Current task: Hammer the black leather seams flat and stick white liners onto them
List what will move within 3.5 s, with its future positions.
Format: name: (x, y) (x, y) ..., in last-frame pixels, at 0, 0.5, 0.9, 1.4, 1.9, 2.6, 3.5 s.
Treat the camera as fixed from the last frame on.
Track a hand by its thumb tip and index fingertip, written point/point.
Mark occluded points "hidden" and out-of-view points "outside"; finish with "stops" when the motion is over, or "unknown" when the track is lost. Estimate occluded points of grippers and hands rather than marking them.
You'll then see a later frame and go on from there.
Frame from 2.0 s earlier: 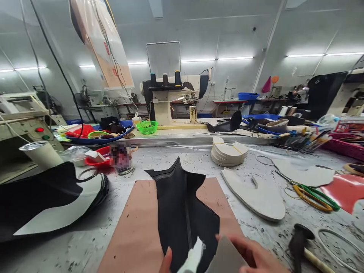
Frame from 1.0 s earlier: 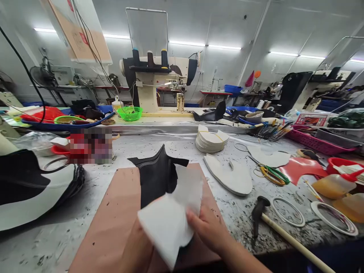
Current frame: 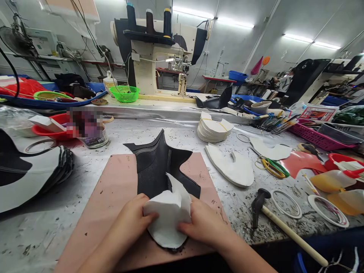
white U-shaped liner: (169, 216) (166, 207) (164, 202) (163, 201) (164, 214) (167, 212) (162, 218)
left hand: (154, 211)/(150, 216) (185, 243)/(187, 216) (184, 210)/(180, 209) (193, 209)/(185, 182) (154, 207)/(159, 186) (150, 187)/(155, 173) (147, 194)/(146, 174)
right hand: (183, 225)/(175, 207) (189, 188)/(191, 190) (194, 184)/(192, 182) (191, 201)/(188, 186) (171, 218)/(164, 210) (158, 212)/(150, 194) (146, 178)/(143, 169)

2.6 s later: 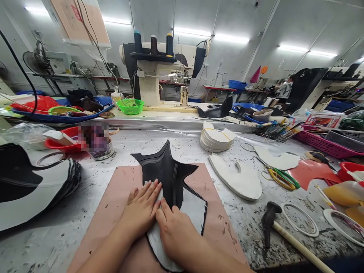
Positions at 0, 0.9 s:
white U-shaped liner: (173, 227) (169, 234)
left hand: (156, 200)/(160, 185) (152, 208)/(152, 186)
right hand: (164, 228)/(156, 208) (151, 191)/(149, 181)

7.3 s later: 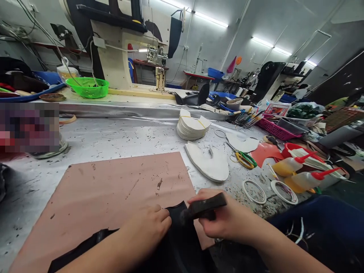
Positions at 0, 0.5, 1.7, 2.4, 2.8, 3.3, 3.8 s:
black leather boot upper: (159, 250) (167, 240) (165, 244) (160, 248) (156, 253) (152, 259) (150, 263)
hammer with wooden handle: (210, 209) (203, 204) (193, 197) (190, 198) (187, 204) (182, 204) (177, 202)
left hand: (162, 225)/(166, 230) (165, 207)/(169, 210) (164, 205)/(165, 212) (159, 211)/(164, 219) (156, 214)/(161, 221) (150, 225)/(159, 225) (142, 242)/(156, 235)
right hand: (203, 220)/(187, 212) (192, 203)/(190, 205) (186, 197)/(182, 198) (182, 199)/(178, 198) (182, 203)/(178, 204) (175, 201)/(172, 205) (170, 206)/(164, 205)

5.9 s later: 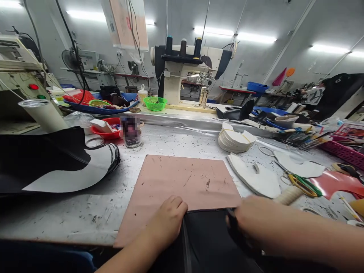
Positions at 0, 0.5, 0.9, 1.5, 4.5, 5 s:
black leather boot upper: (208, 244) (194, 221) (194, 206) (184, 213) hidden (187, 226)
hammer with wooden handle: (256, 216) (213, 204) (218, 206) (208, 213) (206, 204) (208, 203)
right hand: (239, 222)/(232, 229) (208, 203)/(202, 204) (202, 202)/(197, 206) (199, 208)/(196, 213) (190, 199)/(185, 205) (196, 201)/(191, 205)

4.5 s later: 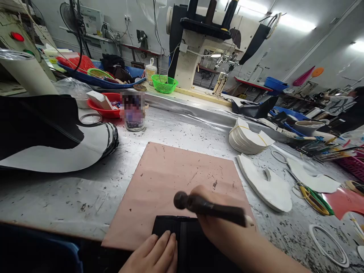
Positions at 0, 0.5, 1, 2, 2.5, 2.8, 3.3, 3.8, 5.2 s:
black leather boot upper: hidden (199, 249) (239, 272) (242, 179) (248, 160) stops
hammer with wooden handle: (213, 210) (216, 209) (229, 221) (308, 228) stops
white U-shaped liner: hidden hidden hidden (282, 180) (271, 172) (270, 171) (276, 171) (277, 172) (319, 195)
right hand: (197, 205)/(190, 211) (204, 207)/(197, 211) (225, 220)/(216, 222) (216, 209)/(216, 185) (261, 187)/(261, 181) (267, 188)/(268, 186) (273, 190)/(269, 188) (275, 186)/(270, 186) (315, 237)/(302, 233)

